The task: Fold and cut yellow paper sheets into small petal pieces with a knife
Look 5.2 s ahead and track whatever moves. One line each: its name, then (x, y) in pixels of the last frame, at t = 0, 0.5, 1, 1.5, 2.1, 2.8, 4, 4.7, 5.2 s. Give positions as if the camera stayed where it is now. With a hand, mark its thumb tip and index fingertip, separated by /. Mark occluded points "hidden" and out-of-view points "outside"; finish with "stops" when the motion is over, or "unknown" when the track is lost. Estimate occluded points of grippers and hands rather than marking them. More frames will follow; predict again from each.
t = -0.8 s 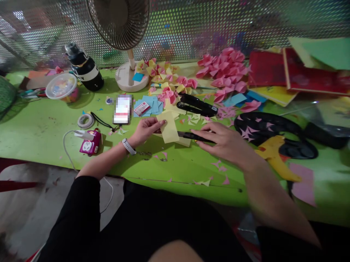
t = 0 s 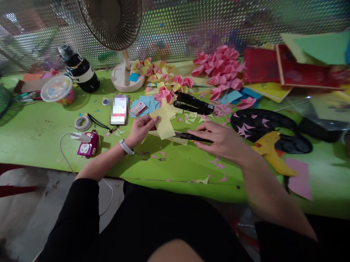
black and yellow utility knife: (190, 137) (185, 138) (189, 140) (188, 140) (205, 132) (216, 137) stops
small yellow paper piece: (165, 126) (165, 127) (165, 126) (166, 127) (164, 129) (174, 136) stops
small yellow paper piece: hidden hidden hidden hidden hidden (159, 138) (163, 126) stops
left hand: (160, 119)/(157, 125) (162, 120)/(156, 128) (161, 120)/(157, 126) (162, 121)/(159, 127) (162, 122)/(154, 127) (164, 128)/(156, 131) (175, 141)/(177, 134) (174, 142)/(178, 131) (176, 144)/(177, 131)
right hand: (196, 139)/(185, 133) (191, 141)/(180, 134) (194, 141)/(183, 135) (192, 142)/(180, 136) (203, 135)/(196, 128) (182, 139)/(174, 139) (177, 140)/(182, 144) (177, 140)/(183, 142) (177, 138)/(179, 139)

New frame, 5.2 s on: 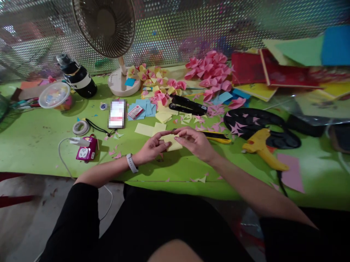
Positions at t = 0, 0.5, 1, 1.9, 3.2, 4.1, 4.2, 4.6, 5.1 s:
black and yellow utility knife: (209, 135) (209, 135) (209, 135) (209, 135) hidden (199, 133) (198, 133) (197, 131) (193, 127)
small yellow paper piece: (171, 139) (170, 141) (170, 138) (169, 140) (179, 131) (166, 131) (166, 131) (164, 132) (161, 127)
left hand: (173, 144)/(174, 133) (176, 150)/(168, 140) (174, 148)/(169, 136) (173, 151)/(169, 138) (170, 146)/(168, 135) (163, 131)/(162, 121) (162, 129)/(162, 122) (162, 128)/(160, 121) (158, 123)/(156, 118)
right hand: (174, 139)/(176, 141) (174, 140)/(177, 142) (171, 145)/(176, 149) (175, 150)/(180, 152) (184, 142)/(188, 146) (192, 136)/(197, 133) (192, 136)/(197, 134) (192, 134)/(196, 133) (194, 130)/(186, 120)

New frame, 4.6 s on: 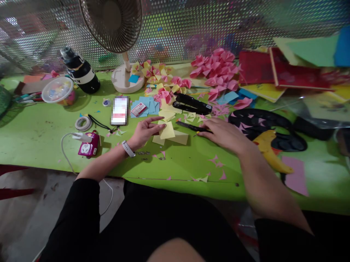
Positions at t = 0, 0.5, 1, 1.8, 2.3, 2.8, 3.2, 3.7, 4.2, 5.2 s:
black and yellow utility knife: (201, 130) (198, 125) (195, 124) (188, 133) (188, 134) (186, 134) (186, 134) (184, 135) (186, 135) (186, 141)
small yellow paper piece: (167, 130) (164, 125) (163, 123) (168, 128) (168, 129) (167, 128) (167, 128) (166, 129) (168, 130) (165, 124)
left hand: (165, 126)/(163, 119) (161, 121)/(159, 116) (161, 120)/(158, 113) (165, 127)/(165, 122) (165, 125)/(165, 122) (165, 124)/(164, 122) (164, 124)/(164, 121) (164, 124)/(164, 121) (166, 128)/(164, 121) (162, 122)/(159, 119)
right hand: (195, 133)/(199, 132) (197, 129)/(190, 118) (199, 130)/(189, 118) (194, 136)/(181, 127) (192, 136)/(180, 129) (191, 136)/(179, 130) (190, 137)/(178, 130) (189, 137)/(177, 131) (190, 138)/(177, 132) (190, 142)/(179, 137)

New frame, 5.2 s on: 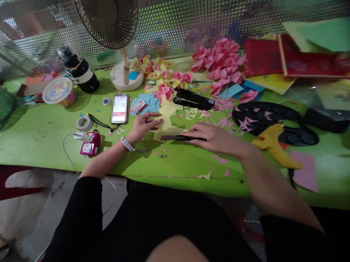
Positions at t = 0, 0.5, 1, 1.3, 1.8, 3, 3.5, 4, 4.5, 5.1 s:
black and yellow utility knife: (187, 138) (205, 125) (205, 125) (206, 127) (218, 133) stops
small yellow paper piece: (166, 122) (163, 111) (167, 111) stops
small yellow paper piece: (159, 135) (159, 135) (159, 135) (159, 135) (159, 131) (164, 131) (164, 133) (165, 134) (167, 135) (169, 135)
left hand: (161, 120)/(159, 117) (161, 109)/(157, 111) (163, 110)/(161, 112) (169, 106)/(160, 112) (153, 116)/(150, 120) (164, 131)/(167, 132) (168, 137)/(168, 137) (167, 137)/(168, 137) (169, 138)/(169, 138) (172, 142)/(164, 145)
right hand: (191, 139)/(180, 134) (206, 128)/(197, 123) (203, 128)/(196, 125) (204, 128)/(199, 124) (162, 145)/(157, 133) (168, 131)/(171, 134) (168, 133)/(174, 137) (168, 134)/(174, 137) (171, 130)/(173, 134) (173, 128)/(177, 136)

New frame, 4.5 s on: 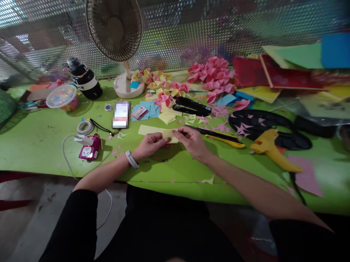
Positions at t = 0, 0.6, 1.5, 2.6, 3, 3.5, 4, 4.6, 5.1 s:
black and yellow utility knife: (219, 138) (219, 138) (219, 138) (219, 138) (207, 133) (199, 124) (193, 127) (185, 133) (185, 135)
small yellow paper piece: (170, 136) (171, 137) (165, 137) (165, 137) (161, 129) (161, 128) (162, 129) (165, 131) (166, 132)
left hand: (171, 140)/(171, 142) (174, 145)/(166, 148) (171, 146)/(168, 149) (166, 136)/(162, 137) (158, 125)/(157, 130) (157, 125)/(158, 129) (159, 125)/(159, 131) (163, 128)/(163, 134) (164, 128)/(163, 134)
right hand: (172, 133)/(174, 137) (175, 131)/(178, 140) (170, 144)/(178, 148) (179, 141)/(178, 146) (206, 136)/(210, 134) (199, 127)/(193, 120) (196, 130)/(189, 123) (189, 135)/(180, 132) (188, 136)/(182, 132)

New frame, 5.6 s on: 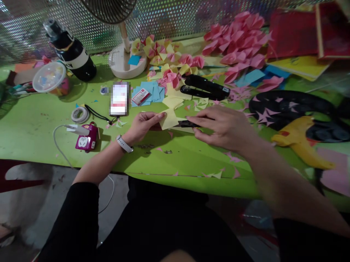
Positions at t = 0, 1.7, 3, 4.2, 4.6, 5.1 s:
black and yellow utility knife: (192, 124) (192, 141) (194, 145) stops
small yellow paper piece: (169, 119) (170, 102) hidden hidden hidden hidden
long yellow paper strip: (179, 129) (179, 129) (166, 121) (178, 125) (182, 128) (183, 128)
left hand: (166, 114)/(165, 122) (167, 100)/(168, 101) (165, 109)/(167, 111) (182, 139)/(182, 129) (185, 140)/(182, 136) (185, 144)/(182, 141)
right hand: (194, 126)/(183, 122) (191, 142)/(184, 140) (181, 130)/(181, 129) (182, 123)/(185, 104) (183, 123)/(183, 125) (184, 122)/(186, 123)

